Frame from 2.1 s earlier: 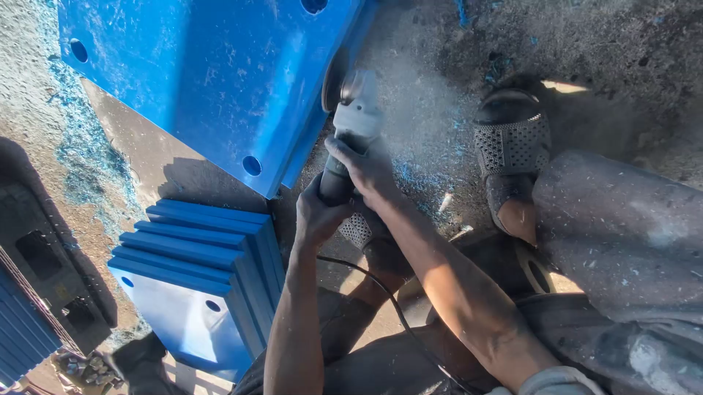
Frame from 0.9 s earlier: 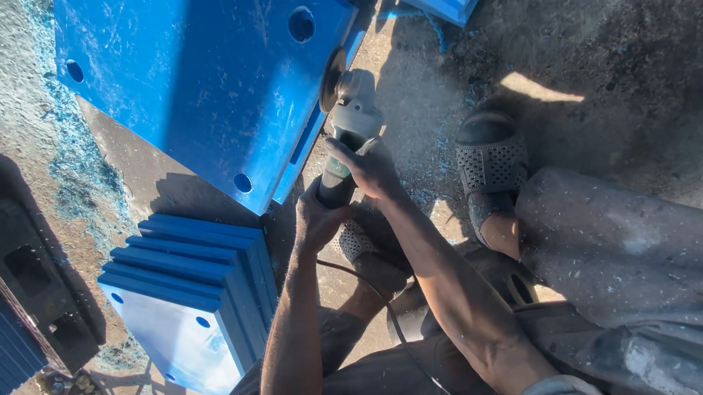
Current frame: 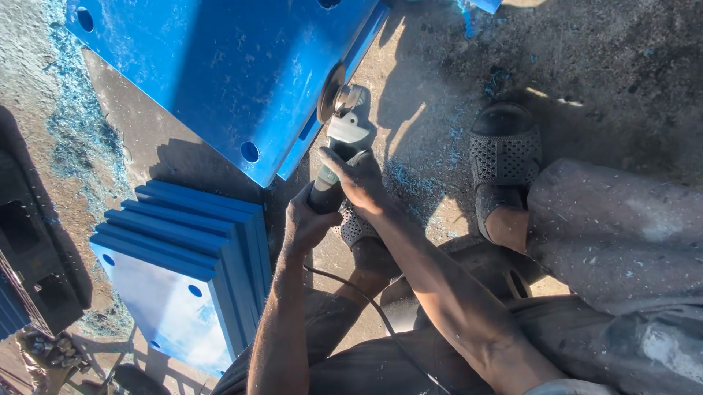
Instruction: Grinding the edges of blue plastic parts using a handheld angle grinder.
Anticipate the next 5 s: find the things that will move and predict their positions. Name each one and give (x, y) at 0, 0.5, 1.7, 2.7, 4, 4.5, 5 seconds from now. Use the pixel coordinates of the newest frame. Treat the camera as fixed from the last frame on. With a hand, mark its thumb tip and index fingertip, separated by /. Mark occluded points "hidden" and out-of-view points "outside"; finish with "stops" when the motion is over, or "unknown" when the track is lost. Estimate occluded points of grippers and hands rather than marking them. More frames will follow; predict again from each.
angle grinder: (344, 140) (352, 131) (335, 151) (367, 106) (328, 179) (339, 139) (274, 259)
left hand: (340, 218)/(330, 188) (344, 209)/(334, 181) (334, 228)/(327, 202) (360, 195)/(353, 168) (329, 252)/(305, 227) (338, 213)/(316, 187) (285, 327)/(268, 303)
right hand: (321, 157)/(325, 157) (331, 150)/(336, 147) (310, 169)/(325, 160) (345, 120)/(364, 101) (340, 172)/(332, 163) (331, 119)/(341, 132) (266, 253)/(289, 246)

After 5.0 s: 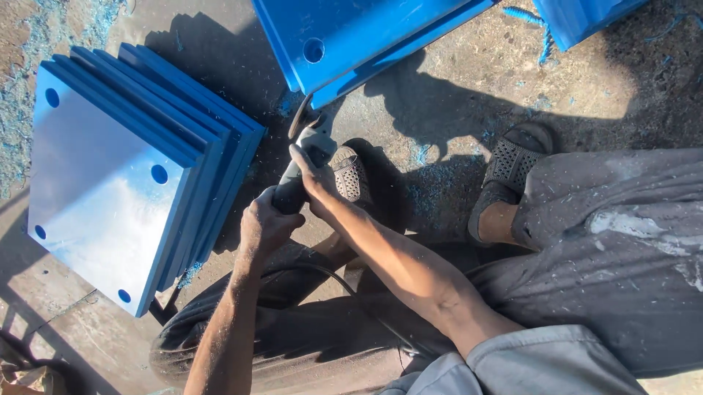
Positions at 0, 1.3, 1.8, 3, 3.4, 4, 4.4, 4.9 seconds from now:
angle grinder: (305, 156) (438, 86) (356, 142) hidden hidden outside outside outside
blue plastic plate with corner holes: (346, 16) (346, 16) (346, 16) outside outside outside outside outside
left hand: (302, 218)/(289, 191) (442, 152)/(425, 138) (379, 197)/(353, 195) (325, 114)/(271, 74) (277, 91)/(256, 84) (316, 115)/(255, 46) (308, 114)/(256, 51) outside
right hand: (295, 148)/(307, 159) (456, 69)/(426, 81) (365, 124)/(343, 147) unknown

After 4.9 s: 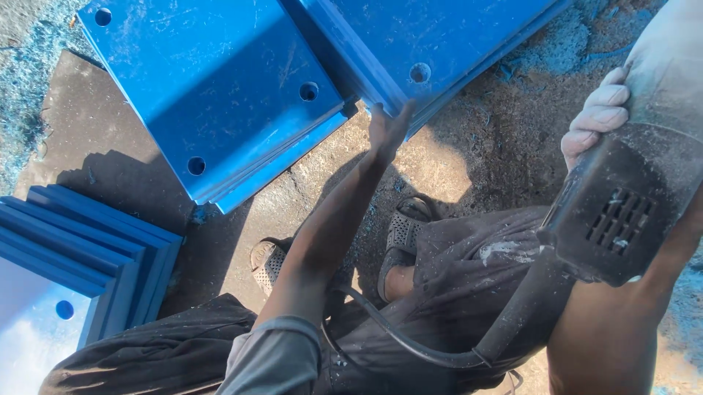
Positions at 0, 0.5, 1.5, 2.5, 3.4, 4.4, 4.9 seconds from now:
angle grinder: (654, 137) (654, 221) (669, 174) (662, 160) (593, 46) outside outside
blue plastic plate with corner holes: (439, 24) (431, 10) (283, 137) (131, 295) outside outside (7, 349)
left hand: (415, 104)/(384, 105) (414, 85)/(371, 84) (216, 188)/(197, 164) (217, 239)/(170, 215) (214, 254)/(180, 243) (230, 263)/(205, 259) (233, 260)/(206, 254)
right hand: (656, 99)/(623, 93) (655, 113)/(635, 109) outside (692, 87)/(684, 83) (551, 99)/(573, 43) outside (408, 12)/outside

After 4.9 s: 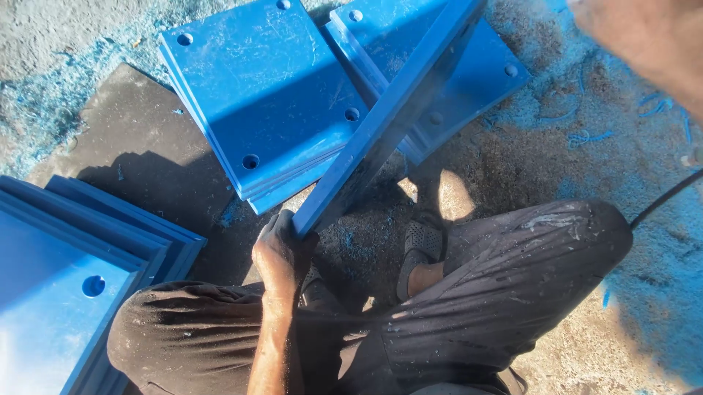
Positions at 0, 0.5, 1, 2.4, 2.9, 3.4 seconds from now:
angle grinder: outside outside outside (288, 215) (440, 4) hidden
blue plastic plate with corner holes: (390, 121) (378, 109) (377, 109) (335, 125) (346, 135) (367, 98)
left hand: (313, 235)/(293, 224) (311, 235)/(292, 229) (313, 240)/(293, 233) (299, 236)/(285, 222) (308, 236)/(288, 212) (295, 234)/(289, 216)
right hand: (528, 45)/(560, 3) outside outside (293, 207)/(272, 192) (471, 50)/(469, 9) unknown

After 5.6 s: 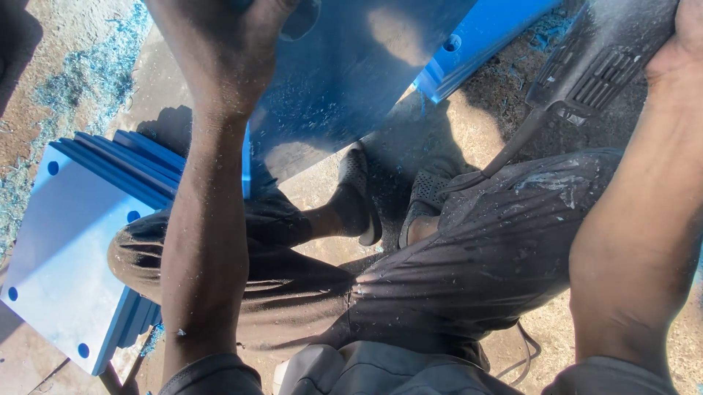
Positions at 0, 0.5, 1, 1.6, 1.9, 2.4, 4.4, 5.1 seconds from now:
angle grinder: hidden hidden outside (231, 74) (130, 144) (153, 119) (253, 61) (241, 51)
blue plastic plate with corner holes: (341, 71) (261, 96) (196, 145) (188, 160) (192, 181) (159, 184) (181, 173) (202, 141)
left hand: (289, 6)/outside (112, 127)/(91, 117) (134, 219)/(90, 204) (167, 209)/(140, 188) (169, 206)/(140, 180) (165, 214)/(134, 184) (177, 210)/(156, 200) (173, 205)/(153, 203)

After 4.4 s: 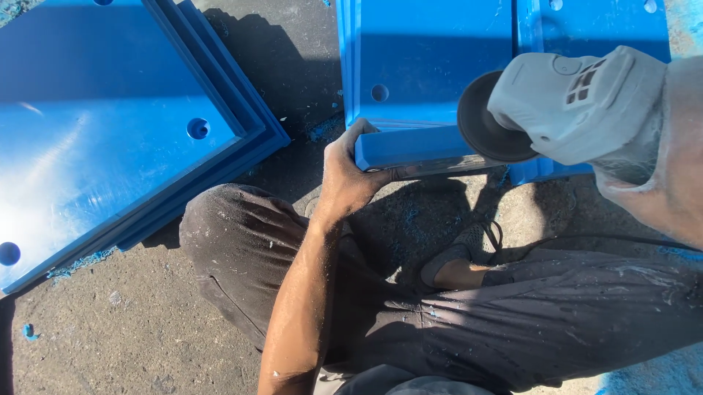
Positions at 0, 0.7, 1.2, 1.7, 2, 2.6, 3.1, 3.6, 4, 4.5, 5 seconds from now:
angle grinder: (615, 115) (676, 119) outside (682, 136) (577, 141) (605, 136) (644, 135) (686, 149) outside outside outside
blue plastic plate with corner holes: (461, 148) (516, 139) (520, 138) (497, 144) (419, 151) (446, 147) (481, 146) (501, 150) (519, 137) (519, 140) (509, 139)
left hand: (415, 173)/(381, 146) (415, 166)/(376, 147) (418, 164)/(386, 140) (415, 168)/(382, 146) (414, 169)/(390, 127) (414, 168)/(388, 127) (425, 161)/(392, 141) (423, 167)/(395, 144) (415, 167)/(389, 139) (409, 168)/(385, 142) (401, 166)/(375, 138)

